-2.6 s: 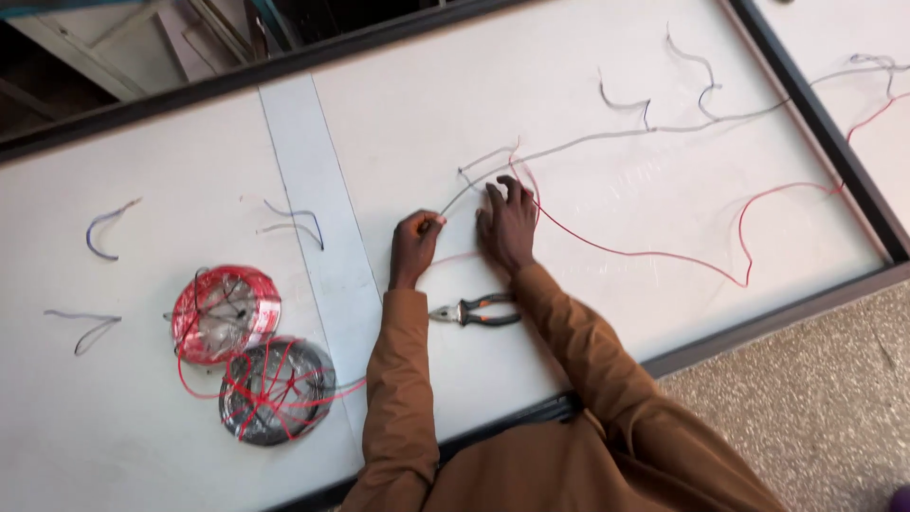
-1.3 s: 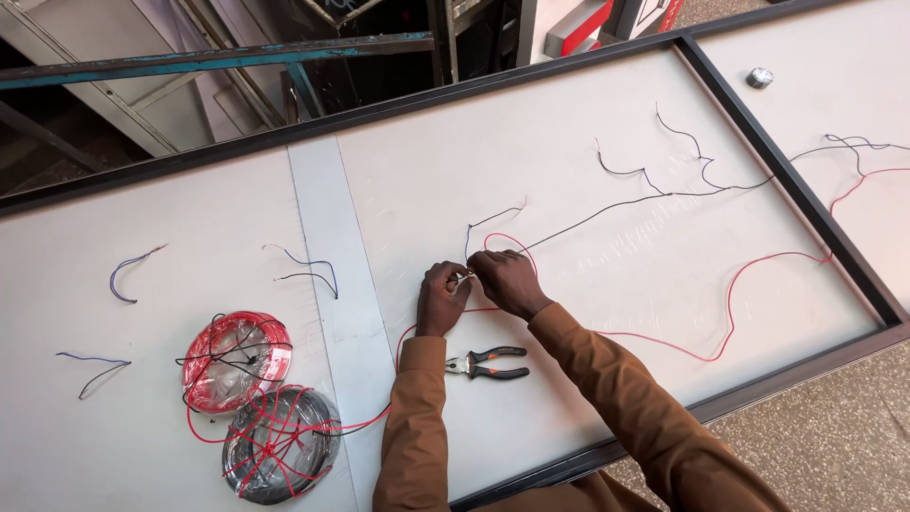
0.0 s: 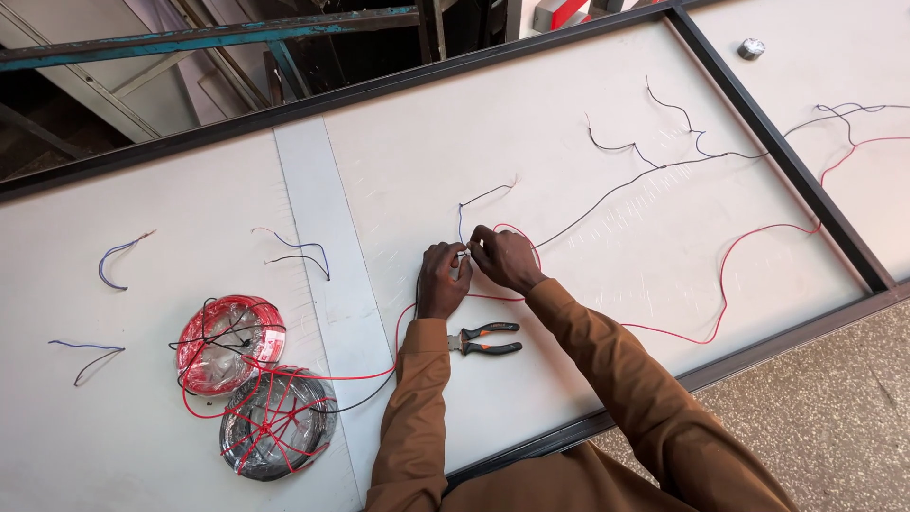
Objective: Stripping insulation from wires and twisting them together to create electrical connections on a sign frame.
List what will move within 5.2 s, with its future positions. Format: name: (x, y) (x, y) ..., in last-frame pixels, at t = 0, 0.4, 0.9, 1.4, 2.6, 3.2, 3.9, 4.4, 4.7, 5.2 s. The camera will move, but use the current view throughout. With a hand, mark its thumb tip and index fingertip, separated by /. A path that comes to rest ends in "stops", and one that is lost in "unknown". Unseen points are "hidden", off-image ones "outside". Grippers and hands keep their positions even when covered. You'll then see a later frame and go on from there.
right hand: (473, 246)/(480, 246) (472, 244)/(476, 249) (482, 267)/(480, 246) (477, 248)/(478, 246) (484, 243)/(479, 242) (477, 249)/(476, 253) (474, 260)/(474, 264) (473, 237)/(474, 245) (477, 260)/(477, 236) (485, 263)/(478, 256)

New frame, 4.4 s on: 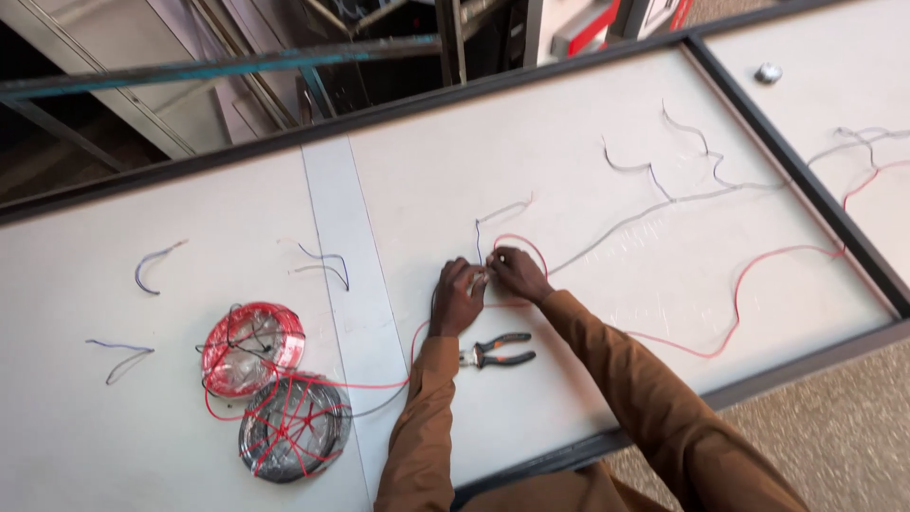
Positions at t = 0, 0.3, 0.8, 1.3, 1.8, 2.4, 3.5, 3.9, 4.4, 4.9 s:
right hand: (489, 256)/(490, 263) (493, 278)/(494, 254) (501, 281)/(494, 275) (483, 270)/(485, 266) (489, 263)/(490, 269) (498, 278)/(496, 271) (489, 273)/(492, 272) (491, 270)/(486, 276) (491, 279)/(485, 277) (491, 277)/(482, 273)

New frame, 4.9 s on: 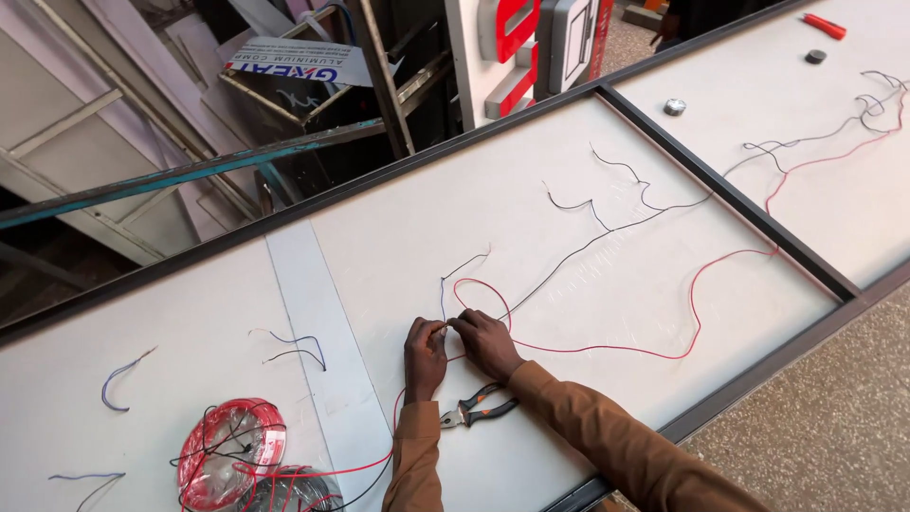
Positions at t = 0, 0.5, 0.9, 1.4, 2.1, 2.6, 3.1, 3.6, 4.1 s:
long black wire: (513, 309) (518, 314) (520, 307) (524, 309) (520, 310) (530, 306) (529, 292) (509, 302) (499, 308)
left hand: (444, 327)/(448, 326) (440, 329)/(448, 328) (442, 327)/(449, 329) (447, 330)/(453, 332) (449, 328)/(451, 329) (457, 327)/(454, 327) (454, 324)/(437, 308) (448, 332)/(441, 334) (377, 368)/(374, 369)
right hand: (460, 329)/(451, 327) (448, 327)/(454, 338) (455, 328)/(457, 326) (457, 325)/(464, 334) (458, 328)/(457, 326) (466, 326)/(470, 336) (487, 312)/(473, 295) (458, 335)/(451, 329) (466, 340)/(450, 333)

